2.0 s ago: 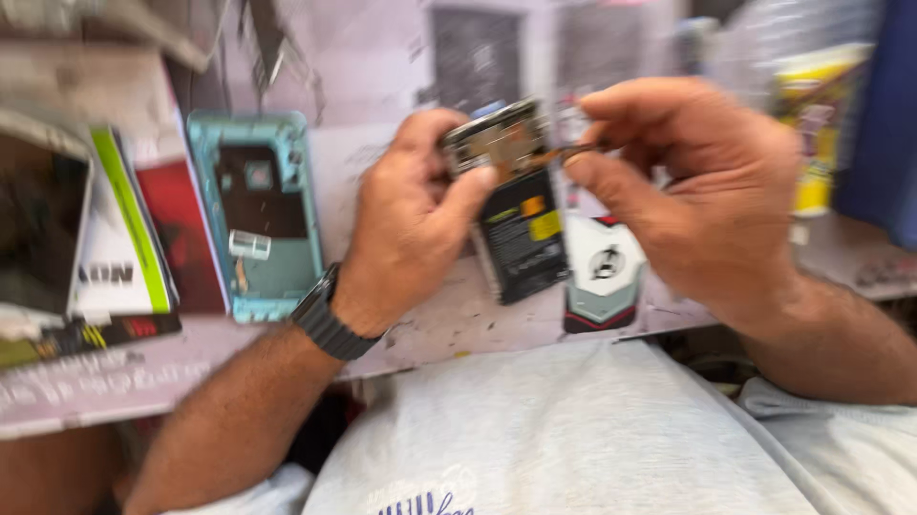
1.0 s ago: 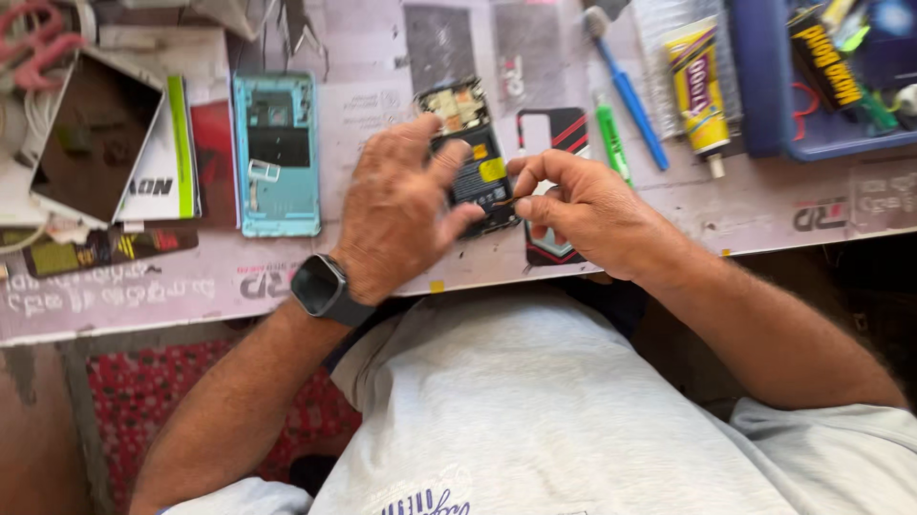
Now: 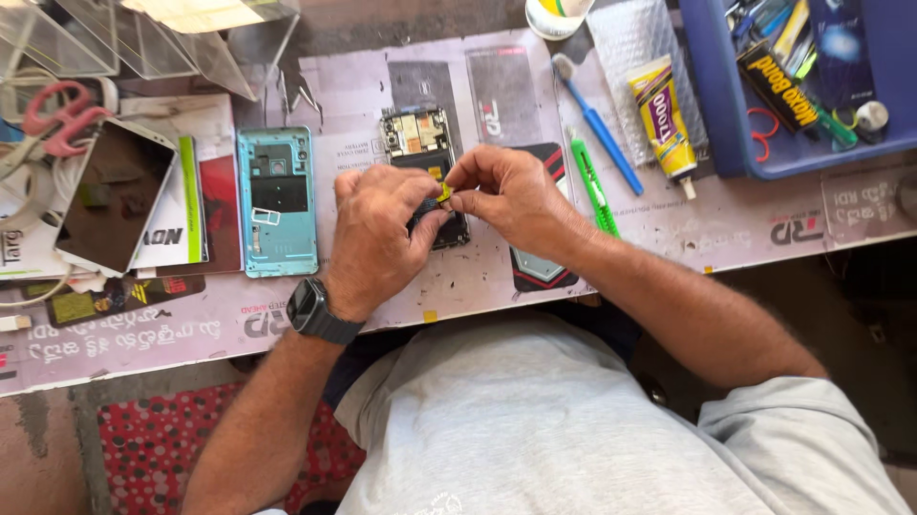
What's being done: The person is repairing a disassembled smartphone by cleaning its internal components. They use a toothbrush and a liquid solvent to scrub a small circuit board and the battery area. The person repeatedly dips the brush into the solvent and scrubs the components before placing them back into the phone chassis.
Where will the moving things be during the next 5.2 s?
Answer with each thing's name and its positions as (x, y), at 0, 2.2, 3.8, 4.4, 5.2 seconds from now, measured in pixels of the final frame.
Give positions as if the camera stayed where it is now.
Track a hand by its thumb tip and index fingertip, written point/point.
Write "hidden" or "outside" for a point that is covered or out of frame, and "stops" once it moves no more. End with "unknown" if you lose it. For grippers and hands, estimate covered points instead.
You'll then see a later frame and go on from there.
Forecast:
roll of clear tape: (20, 193) hidden (407, 45) hidden hidden
left hand: (441, 215)/(436, 195) outside (385, 107)/(384, 90) (418, 229)/(402, 189) (417, 216)/(404, 179)
right hand: (454, 201)/(451, 188) (328, 241)/(332, 225) unknown

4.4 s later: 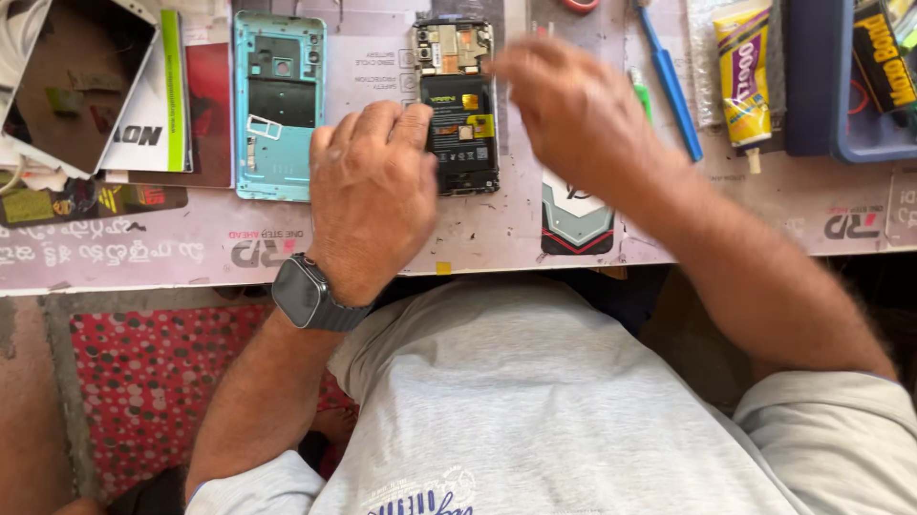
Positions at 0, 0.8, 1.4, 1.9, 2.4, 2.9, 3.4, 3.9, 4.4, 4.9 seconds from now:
blue toothbrush: (668, 79) (668, 79) (668, 79) (670, 24) outside outside outside outside outside (685, 30)
green utility knife: (642, 97) (642, 97) (666, 133) (654, 166) stops
left hand: (440, 165)/(429, 115) (442, 151)/(432, 104) (464, 145)/(467, 122) (549, 79)/(558, 23) unknown
right hand: (512, 93)/(491, 66) (520, 29)/(516, 15) (658, 137)/(676, 103) (694, 42)/(713, 7) outside outside outside outside outside outside

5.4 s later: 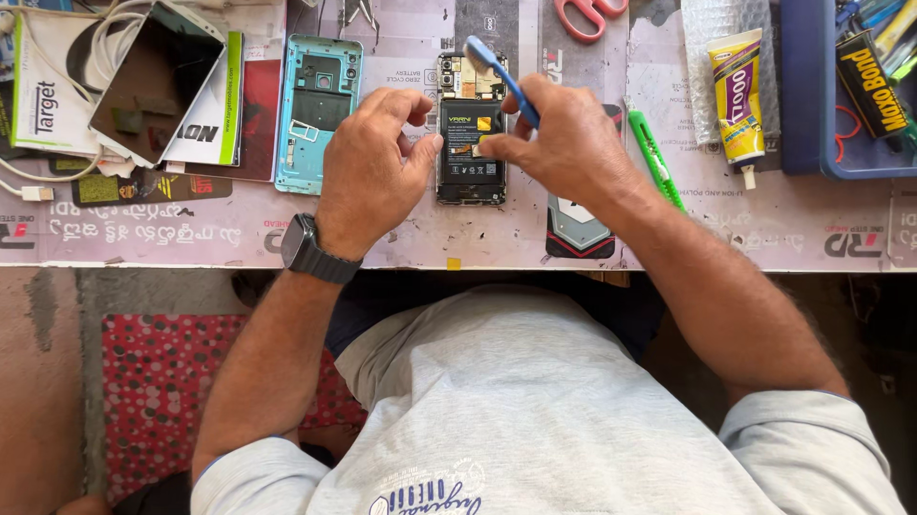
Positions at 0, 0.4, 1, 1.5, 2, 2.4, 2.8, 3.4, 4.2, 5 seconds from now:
small square component with flex cable: (477, 149) (495, 142) (535, 98) (508, 90) (507, 85) (504, 79) (507, 95) (512, 104) (514, 113) (518, 110)
blue toothbrush: (521, 100) (529, 99) (613, 65) (593, 90) (554, 126) (560, 120) (567, 128) (591, 138) (576, 158) (583, 158)
left hand: (439, 145)/(429, 111) (461, 152)/(455, 121) (532, 113)/(530, 105) (501, 72)/(502, 86) (498, 62)/(501, 72) (497, 73)/(498, 79) (497, 75)/(503, 84) (507, 103)/(509, 106) (513, 102)/(516, 107) (520, 109)/(519, 116)
right hand: (484, 152)/(515, 116) (501, 142)/(512, 112) (557, 91)/(569, 63) (577, 122)/(580, 80) (544, 149)/(559, 98) (550, 152)/(561, 103) (553, 149)/(562, 103) (574, 166)/(593, 120) (567, 179)/(582, 137) (570, 181)/(582, 136)

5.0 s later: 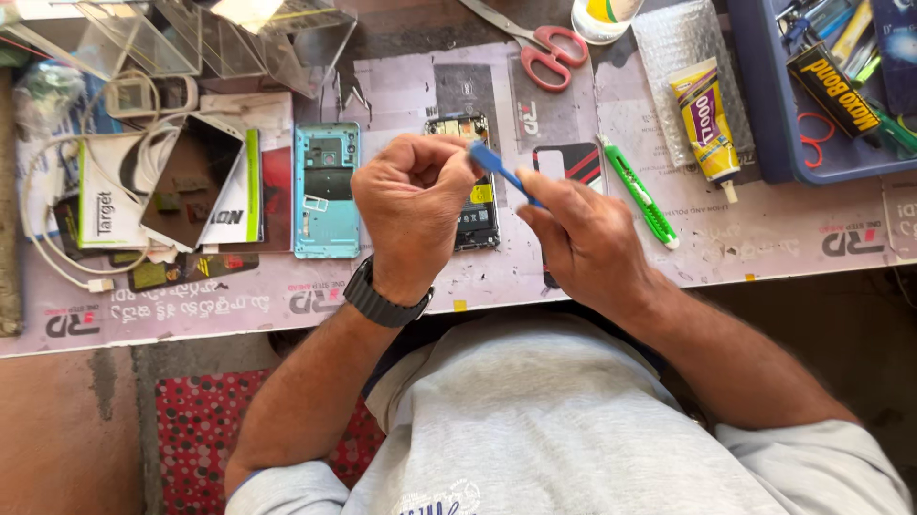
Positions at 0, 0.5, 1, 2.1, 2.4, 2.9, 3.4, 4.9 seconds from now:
blue toothbrush: (527, 192) (525, 199) (521, 192) (525, 188) (553, 139) (524, 122) (528, 185) (527, 114)
left hand: (466, 156)/(465, 162) (459, 156)/(462, 159) (453, 160)/(454, 165) (454, 164)/(452, 171) (455, 166)/(457, 164) (477, 180)/(477, 154) (450, 147)/(448, 136) (465, 160)/(442, 129)
right hand: (521, 213)/(521, 174) (520, 217)/(522, 178) (516, 213)/(519, 176) (522, 211)/(525, 174) (527, 177)/(540, 139) (491, 172)/(506, 90) (524, 206)/(520, 150) (491, 163)/(523, 75)

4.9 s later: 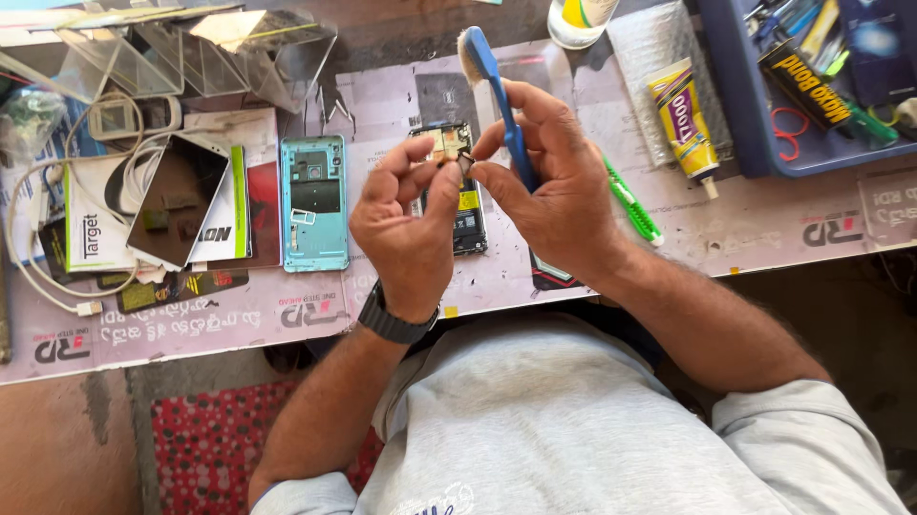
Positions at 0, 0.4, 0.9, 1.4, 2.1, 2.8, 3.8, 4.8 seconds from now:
small square component with flex cable: (464, 163) (470, 184) (441, 172) (435, 168) (466, 192) (448, 188) stops
blue toothbrush: (509, 126) (490, 155) (495, 195) (488, 201) (511, 142) (495, 210) stops
left hand: (451, 172)/(426, 142) (465, 196)/(465, 170) (434, 181)/(435, 169) (433, 178)/(423, 160) (458, 199)/(456, 178) (443, 191)/(433, 176) (442, 191)/(425, 171) (449, 196)/(436, 177)
right hand: (476, 174)/(502, 89) (481, 188)/(478, 81) (499, 217)/(482, 169) (497, 220)/(478, 180) (477, 188)/(507, 99) (502, 233)/(480, 193) stops

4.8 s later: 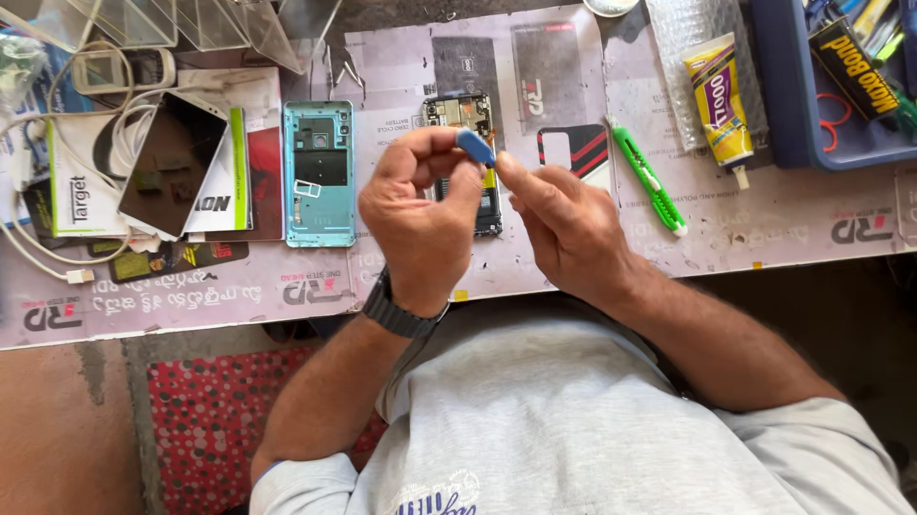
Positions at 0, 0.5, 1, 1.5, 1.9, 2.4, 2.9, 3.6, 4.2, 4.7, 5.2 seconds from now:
blue toothbrush: (516, 180) (527, 190) (539, 199) (524, 191) (523, 188) (535, 194) (661, 105) (743, 20) outside outside (707, 98)
left hand: (468, 162)/(455, 140) (469, 157)/(452, 135) (467, 158)/(449, 135) (465, 158)/(448, 136) (463, 155)/(447, 135) (476, 161)/(461, 138) (465, 163)/(467, 148) outside outside outside outside
right hand: (526, 205)/(507, 164) (530, 207)/(514, 167) (547, 214)/(528, 173) (527, 205)/(511, 159) (527, 208)/(512, 163) (535, 208)/(520, 163) (648, 146)/(665, 91) (760, 2)/outside outside outside (725, 42)/outside

